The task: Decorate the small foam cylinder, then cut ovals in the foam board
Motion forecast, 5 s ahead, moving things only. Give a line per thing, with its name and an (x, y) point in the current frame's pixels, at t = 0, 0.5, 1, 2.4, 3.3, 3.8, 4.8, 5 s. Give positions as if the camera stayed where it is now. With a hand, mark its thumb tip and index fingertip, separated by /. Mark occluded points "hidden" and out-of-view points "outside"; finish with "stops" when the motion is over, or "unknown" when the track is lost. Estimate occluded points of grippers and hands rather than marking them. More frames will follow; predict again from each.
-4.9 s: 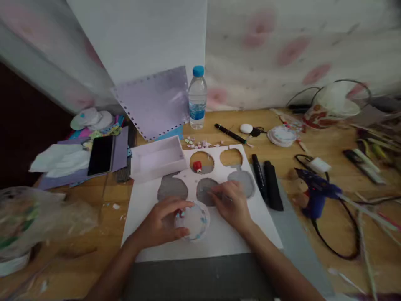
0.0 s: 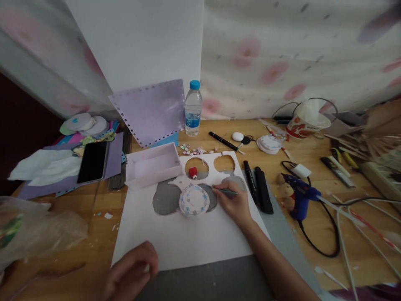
teal tweezers: (224, 191) (226, 190) (226, 191) (229, 189) (226, 188) (237, 186) (245, 194) (236, 220)
tiny blue decorative bead: hidden hidden hidden hidden hidden hidden (190, 194) (188, 215)
right hand: (216, 189)/(215, 189) (216, 189)/(217, 187) (215, 189)/(217, 190) (218, 187)/(218, 187) (218, 187)/(218, 186) (227, 183)/(229, 183) (230, 190)/(234, 191) (222, 219)/(228, 217)

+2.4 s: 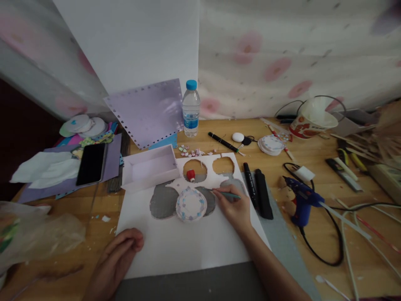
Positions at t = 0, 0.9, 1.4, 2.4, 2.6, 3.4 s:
teal tweezers: (226, 194) (223, 193) (234, 191) (241, 201) (230, 233) (236, 258)
tiny blue decorative bead: hidden hidden hidden (185, 201) (181, 224) (188, 245)
left hand: (135, 241)/(137, 237) (194, 190)/(200, 191) (202, 189)/(199, 192) (183, 201)/(184, 202) (178, 226)/(179, 229) (173, 251)/(173, 234)
right hand: (215, 191)/(216, 192) (215, 192)/(215, 191) (225, 188)/(226, 188) (226, 198)/(230, 198) (215, 232)/(221, 229) (216, 251)/(225, 254)

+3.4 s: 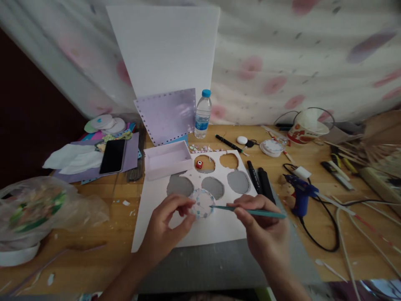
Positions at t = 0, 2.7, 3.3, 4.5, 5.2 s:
teal tweezers: (249, 212) (185, 208) (191, 205) stops
blue hot glue gun: (301, 191) hidden (239, 191) (235, 190) (234, 189)
tiny blue decorative bead: (211, 207) hidden hidden (198, 186) (198, 186)
left hand: (195, 217)/(194, 205) (189, 184)/(192, 199) (196, 186)/(198, 201) (197, 190)/(200, 204) (198, 190)/(201, 205)

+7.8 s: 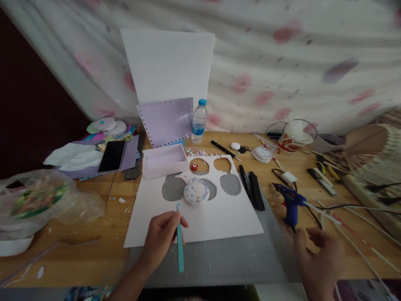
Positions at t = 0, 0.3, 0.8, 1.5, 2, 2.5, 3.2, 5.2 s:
teal tweezers: (180, 240) (203, 238) (203, 216) (218, 196) (215, 196) (215, 197) (215, 197) (214, 183)
tiny blue decorative bead: (178, 207) (199, 203) (198, 195) (197, 186) (196, 187) (196, 187) (196, 186) hidden
left hand: (183, 210)/(186, 228) (204, 209)/(208, 226) (201, 191)/(193, 208) (204, 205)/(201, 174) (202, 200)/(200, 175) (202, 199)/(200, 176) (202, 199)/(200, 176) (160, 235)/(160, 221)
right hand: (294, 227)/(303, 230) (228, 249)/(227, 254) (201, 204)/(201, 213) (213, 190)/(221, 195) (210, 191)/(218, 195) (210, 192)/(217, 195) (210, 191)/(217, 195) (208, 181)/(207, 181)

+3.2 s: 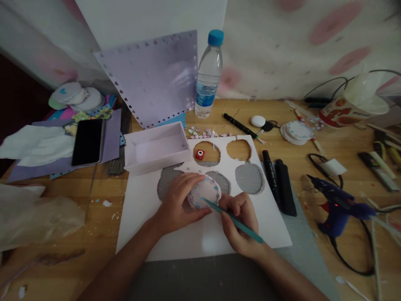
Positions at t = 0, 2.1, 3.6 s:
teal tweezers: (234, 221) (228, 187) (239, 241)
left hand: (210, 212)/(207, 179) (145, 294)/(141, 286) (183, 237)/(189, 241)
right hand: (225, 209)/(236, 216) (219, 184)/(218, 182) (229, 240)/(234, 238)

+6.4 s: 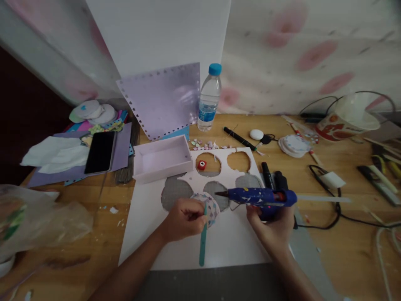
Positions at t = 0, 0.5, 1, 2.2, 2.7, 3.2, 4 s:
teal tweezers: (204, 235) (204, 232) (204, 231) (203, 232) (192, 249) (175, 280) (247, 261)
blue hot glue gun: (262, 200) (255, 203) (254, 203) (256, 206) (364, 228) (357, 239) (357, 239)
tiny pink decorative bead: (206, 201) (205, 201) (206, 201) (204, 201) (188, 214) (168, 229) (215, 222)
left hand: (205, 219)/(188, 223) (203, 217)/(188, 220) (204, 217)/(189, 220) (205, 220)/(188, 222) (191, 225)/(189, 242) (174, 249)/(173, 268) (201, 228)/(201, 235)
right hand: (247, 203)/(264, 201) (244, 207)/(259, 197) (246, 208)/(259, 198) (246, 205)/(261, 200) (331, 221)/(343, 222) (319, 259)/(328, 257) (231, 239)/(238, 254)

